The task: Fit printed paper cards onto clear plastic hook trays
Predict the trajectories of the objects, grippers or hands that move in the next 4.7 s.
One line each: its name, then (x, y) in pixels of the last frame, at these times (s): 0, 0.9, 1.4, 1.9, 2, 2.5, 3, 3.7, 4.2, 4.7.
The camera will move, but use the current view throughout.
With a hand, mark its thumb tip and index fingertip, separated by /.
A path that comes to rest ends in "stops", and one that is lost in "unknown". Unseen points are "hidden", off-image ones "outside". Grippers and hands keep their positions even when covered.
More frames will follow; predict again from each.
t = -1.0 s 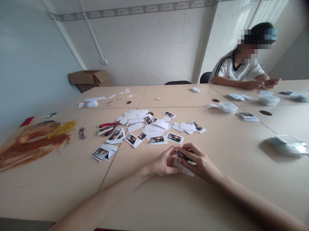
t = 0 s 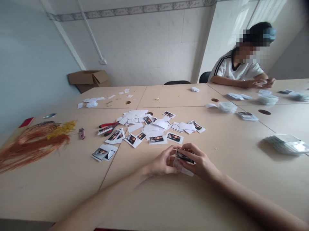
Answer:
clear plastic hook tray: (183, 166) (184, 167) (184, 166) (184, 165) (185, 165) (181, 166) (176, 166) (174, 165) stops
printed paper card: (185, 157) (185, 159) (185, 157) (184, 155) (184, 155) (182, 158) (177, 158) stops
left hand: (183, 171)/(184, 150) (179, 152)/(181, 153) (180, 155)/(181, 152) (182, 160)/(182, 150) (182, 158)/(182, 150) (178, 151)/(180, 153) (174, 148)/(177, 153) (173, 147)/(176, 151) stops
right hand: (181, 161)/(176, 153) (182, 162)/(176, 152) (182, 162)/(176, 149) (182, 162)/(177, 149) (182, 162)/(177, 149) (181, 164)/(177, 155) (183, 168)/(177, 161) (188, 166)/(181, 165) stops

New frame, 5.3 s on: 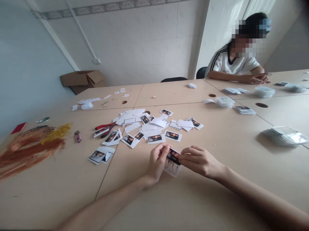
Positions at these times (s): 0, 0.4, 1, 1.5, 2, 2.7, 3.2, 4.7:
clear plastic hook tray: (173, 164) (173, 164) (173, 163) (172, 162) (172, 162) (171, 150) (182, 151) (180, 148)
printed paper card: (174, 157) (174, 156) (174, 156) (173, 156) (174, 156) (171, 144) (178, 148) (174, 149)
left hand: (170, 146)/(172, 149) (170, 147)/(172, 149) (169, 146)/(172, 149) (168, 146)/(171, 149) (169, 146)/(171, 149) (165, 142)/(165, 141) (179, 156)/(176, 145) (180, 159)/(176, 147)
right hand: (185, 163)/(181, 166) (185, 163)/(182, 165) (182, 161)/(180, 162) (182, 161)/(177, 160) (182, 162)/(176, 159) (181, 153)/(180, 139) (189, 138)/(187, 136) (181, 158)/(180, 139)

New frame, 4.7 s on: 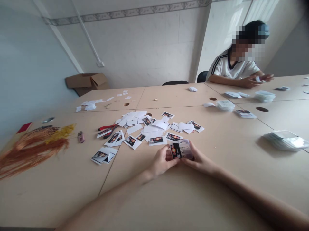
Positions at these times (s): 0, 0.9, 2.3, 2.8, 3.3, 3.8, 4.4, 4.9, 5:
left hand: (181, 160)/(178, 149) (182, 163)/(181, 151) (182, 164)/(180, 152) (180, 157)/(181, 154) (178, 154)/(178, 147) (179, 154)/(179, 149) (178, 153)/(175, 139) stops
right hand: (183, 160)/(181, 140) (182, 161)/(179, 144) (182, 162)/(179, 144) (183, 163)/(178, 145) (183, 162)/(178, 145) (185, 153)/(185, 139) (188, 145)/(186, 134) (183, 152)/(185, 133) (183, 153)/(184, 135)

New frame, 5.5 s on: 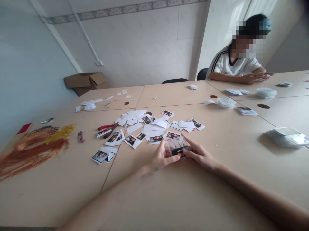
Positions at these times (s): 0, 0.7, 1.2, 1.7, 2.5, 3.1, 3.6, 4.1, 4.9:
clear plastic hook tray: (177, 148) (176, 149) (176, 148) (179, 154) (179, 155) (179, 154) (179, 156) (183, 162) (184, 156)
printed paper card: (179, 153) (180, 156) (182, 152) (185, 158) (185, 161) (185, 161) (185, 163) (188, 160) (182, 151)
left hand: (180, 157)/(175, 141) (179, 153)/(177, 143) (178, 150)/(177, 144) (183, 164)/(180, 146) (182, 162)/(180, 147) (182, 162)/(178, 142) (182, 165)/(178, 145) (185, 166)/(182, 156) (182, 161)/(182, 155)
right hand: (184, 151)/(181, 134) (184, 150)/(179, 138) (184, 149)/(180, 138) (180, 159)/(182, 155) (182, 155)/(185, 159) (183, 154)/(183, 157) (183, 154)/(179, 152) (185, 150)/(181, 146) (185, 149)/(184, 140)

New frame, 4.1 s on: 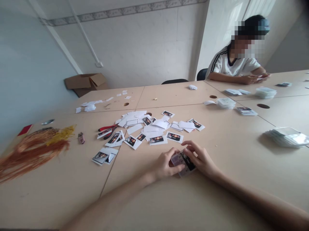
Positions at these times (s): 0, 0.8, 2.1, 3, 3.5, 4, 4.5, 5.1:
clear plastic hook tray: (183, 162) (185, 156) (182, 157) (292, 118) (293, 121) (295, 124) (297, 128) (297, 128)
printed paper card: (189, 160) (183, 151) (180, 151) (279, 119) hidden hidden hidden hidden
left hand: (185, 167)/(183, 157) (183, 162)/(182, 155) (175, 150)/(181, 155) (182, 161)/(184, 163) (182, 165)/(184, 164) (182, 167)/(184, 165) (180, 166)/(183, 165) (179, 165)/(182, 165)
right hand: (186, 150)/(182, 146) (185, 149)/(184, 140) (185, 151)/(181, 140) (270, 125)/(275, 109) unknown

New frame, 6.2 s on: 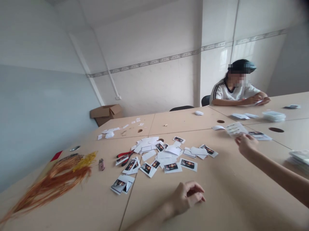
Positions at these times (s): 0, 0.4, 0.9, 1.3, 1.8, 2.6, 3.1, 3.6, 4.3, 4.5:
clear plastic hook tray: (237, 132) (197, 166) (197, 186) (201, 192) (201, 198) stops
left hand: (202, 195)/(204, 194) (198, 185)/(199, 181) (186, 173)/(188, 181) (190, 175)/(192, 182) (191, 179)/(194, 182) (193, 182)/(197, 183) (193, 182)/(198, 183) (193, 182)/(198, 184) (196, 186)/(197, 168) (196, 186)/(195, 166)

